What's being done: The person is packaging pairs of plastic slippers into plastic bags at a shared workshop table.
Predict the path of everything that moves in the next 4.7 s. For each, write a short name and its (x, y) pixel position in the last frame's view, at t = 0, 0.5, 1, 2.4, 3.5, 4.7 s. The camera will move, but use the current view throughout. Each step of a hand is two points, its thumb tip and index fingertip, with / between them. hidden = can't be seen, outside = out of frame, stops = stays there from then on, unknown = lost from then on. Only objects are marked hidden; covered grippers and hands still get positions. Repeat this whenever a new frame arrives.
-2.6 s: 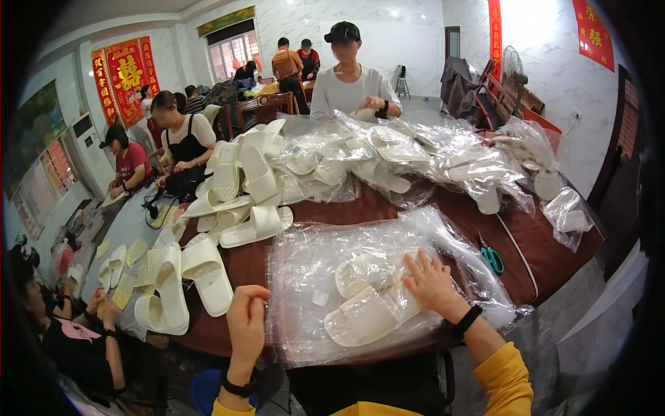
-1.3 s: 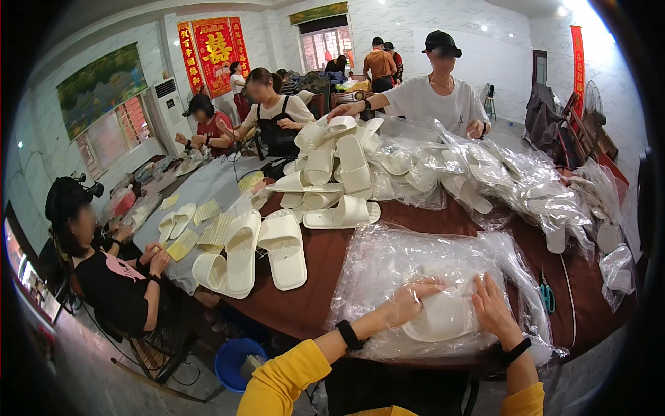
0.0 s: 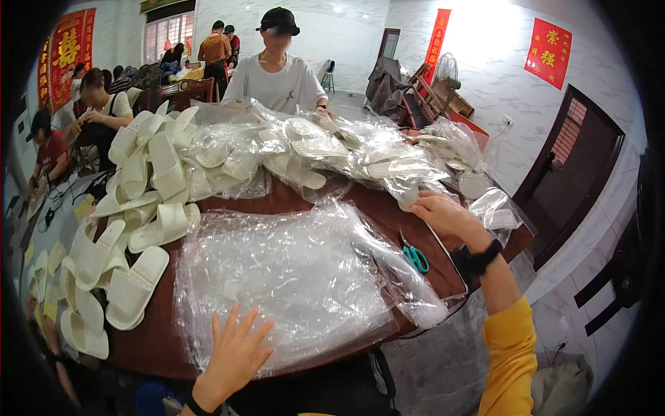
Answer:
pair of white slippers: (400, 179) (395, 177) (403, 168) (287, 304) (290, 294) (176, 285)
clear plastic bag: (400, 177) (393, 175) (414, 149) (281, 302) (277, 297) (276, 294)
left hand: (270, 353)/(272, 324) (258, 365)/(266, 338) (261, 362)/(274, 339) (265, 362)/(271, 350) (228, 302)/(231, 316) (148, 312)/(139, 283)
right hand: (410, 215)/(406, 210) (416, 165)/(415, 173) (490, 90)/(478, 79) (342, 281)/(332, 264) (335, 284)/(333, 260) (336, 286)/(338, 261)

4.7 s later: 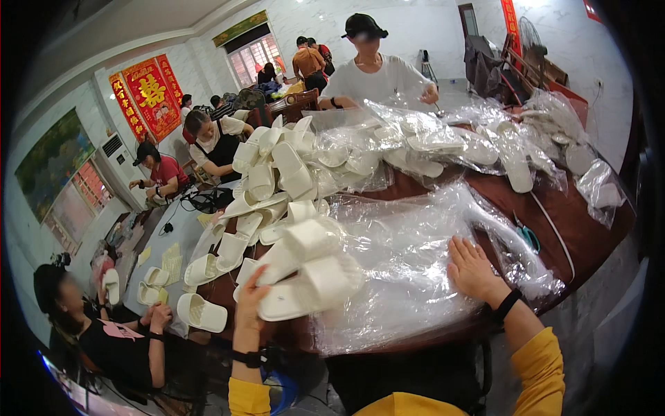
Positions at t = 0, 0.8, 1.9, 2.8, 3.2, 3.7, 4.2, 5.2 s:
pair of white slippers: (301, 268) (219, 276) stops
clear plastic bag: (395, 276) (405, 263) (405, 263) hidden hidden hidden hidden hidden
pair of white slippers: (501, 158) (501, 158) (575, 164) (380, 251) (388, 250) (398, 265) stops
clear plastic bag: hidden (509, 155) (575, 147) (383, 252) (389, 252) (392, 263) (389, 271) (384, 274)
left hand: (272, 291)/(266, 268) (372, 323)/(377, 294) (396, 325)/(406, 310) (394, 327)/(401, 309) (395, 327)/(404, 311) (378, 337)/(380, 323) (351, 306)/(365, 289) (398, 274)/(412, 266)
right hand: (451, 267)/(453, 243) (522, 266)/(516, 251) (605, 77)/(595, 63) (443, 222)/(433, 202) (442, 257)/(445, 227) (462, 280)/(464, 250) (441, 279)/(448, 243) (434, 281)/(435, 253)

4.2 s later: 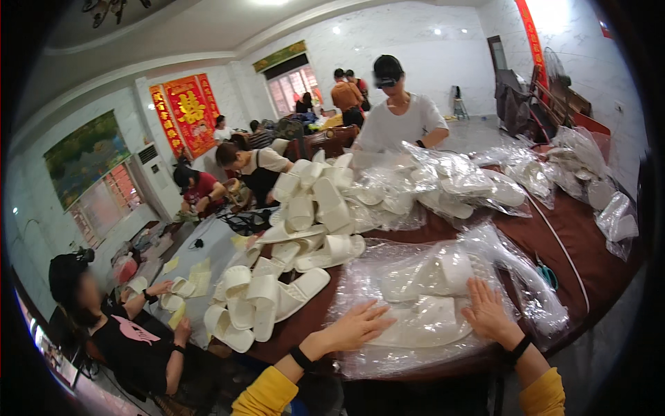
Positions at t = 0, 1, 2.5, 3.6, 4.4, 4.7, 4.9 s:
thin clear plastic tie: hidden hidden hidden hidden (469, 393) (456, 388) (448, 385)
left hand: (377, 333)/(392, 319) (423, 307)/(438, 300) (422, 340)/(422, 311) (447, 348)/(444, 325) (465, 400)/(472, 382) (424, 388)/(427, 381) (416, 389)/(423, 378)
right hand: (463, 313)/(473, 280) (457, 314)/(459, 289) (522, 321)/(521, 308) unknown

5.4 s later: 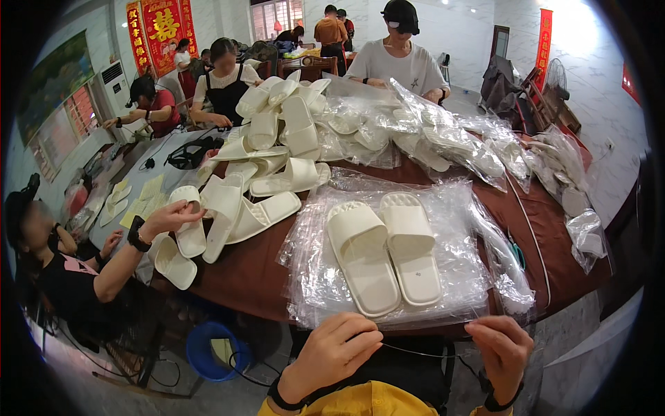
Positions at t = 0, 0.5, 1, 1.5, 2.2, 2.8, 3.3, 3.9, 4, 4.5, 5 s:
pair of white slippers: (384, 252) (384, 252) (384, 252) (384, 252) (384, 250) (390, 256) (392, 262) (391, 261) (389, 263) (390, 266) (392, 268)
thin clear plastic tie: (424, 352) (392, 291) (390, 269) (395, 244) (398, 232) (400, 222) (372, 222) (379, 210) (377, 211) (374, 211) (385, 205)
left hand: (376, 343)/(379, 334) (370, 322)/(369, 315) (375, 306)/(372, 304) (389, 271)/(381, 273) (387, 268)/(380, 266) (394, 277)/(379, 249) (399, 282)/(385, 254) (378, 299)/(375, 268) (366, 326)/(372, 296) (371, 211)/(375, 205) (371, 209)/(377, 208)
right hand: (474, 334)/(471, 324) (423, 283)/(417, 271) (418, 265)/(405, 251) (452, 231)/(435, 222) (417, 205)/(416, 209) (414, 204)/(412, 205) (382, 219)/(367, 210) (386, 214)/(380, 200) (384, 216)/(378, 201) (381, 218)/(378, 206) (397, 204)/(401, 194)

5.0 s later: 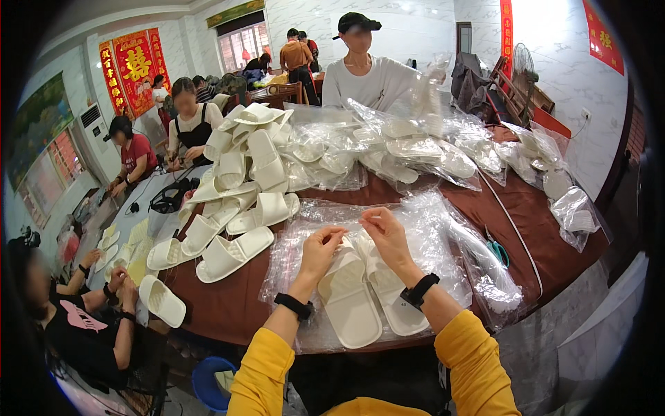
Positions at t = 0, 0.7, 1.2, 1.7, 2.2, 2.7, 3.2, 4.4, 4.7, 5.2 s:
pair of white slippers: (369, 286) (371, 287) (371, 287) (370, 288) (370, 289) (366, 286) (371, 282) (214, 258) (219, 266) (219, 266)
thin clear plastic tie: (353, 227) (354, 229) (354, 230) (354, 231) (349, 236) (341, 233) hidden hidden hidden hidden
left hand: (341, 232)/(346, 231) (342, 236)/(347, 234) (343, 236)/(348, 234) (343, 237)/(347, 234) (345, 235)/(347, 237) (334, 234)/(334, 231) (370, 297)/(370, 283) (230, 277)/(228, 266) (348, 326)/(350, 299) (350, 330)/(352, 306)
right hand: (363, 225)/(367, 215) (366, 224)/(362, 219) (364, 225)/(360, 221) (363, 226)/(359, 222) (355, 236)/(355, 232) (350, 236)/(351, 229) (431, 297)/(429, 283) (434, 293)/(431, 274) (438, 296)/(436, 274) (534, 245)/(527, 227)

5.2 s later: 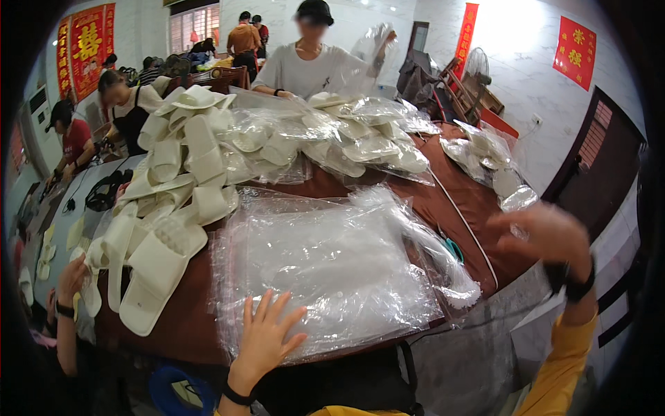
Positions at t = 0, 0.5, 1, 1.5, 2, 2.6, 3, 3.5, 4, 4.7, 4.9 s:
pair of white slippers: (384, 153) (384, 153) (368, 157) (385, 152) (288, 243) (288, 243) (299, 242) (238, 236) (134, 229) stops
clear plastic bag: (388, 155) (388, 155) (359, 145) (387, 133) (347, 83) (325, 265) (347, 256) (328, 263) (312, 273) stops
left hand: (307, 338)/(305, 312) (293, 347)/(292, 325) (301, 348)/(297, 324) (303, 339)/(301, 316) (309, 331)/(307, 306) (255, 288)/(260, 245) (286, 235)/(280, 198) (255, 199)/(246, 207) (117, 206)/(113, 197) (319, 336)/(316, 301) (321, 335)/(316, 301)
right hand: (502, 247)/(493, 228) (430, 169)/(431, 171) (408, 162)/(404, 158) (419, 73)/(411, 81) (436, 9)/outside (403, 292)/(393, 253) (413, 278)/(423, 238) (407, 287)/(412, 241) (408, 282)/(426, 228) (421, 236)/(409, 217) (338, 170)/(338, 177)

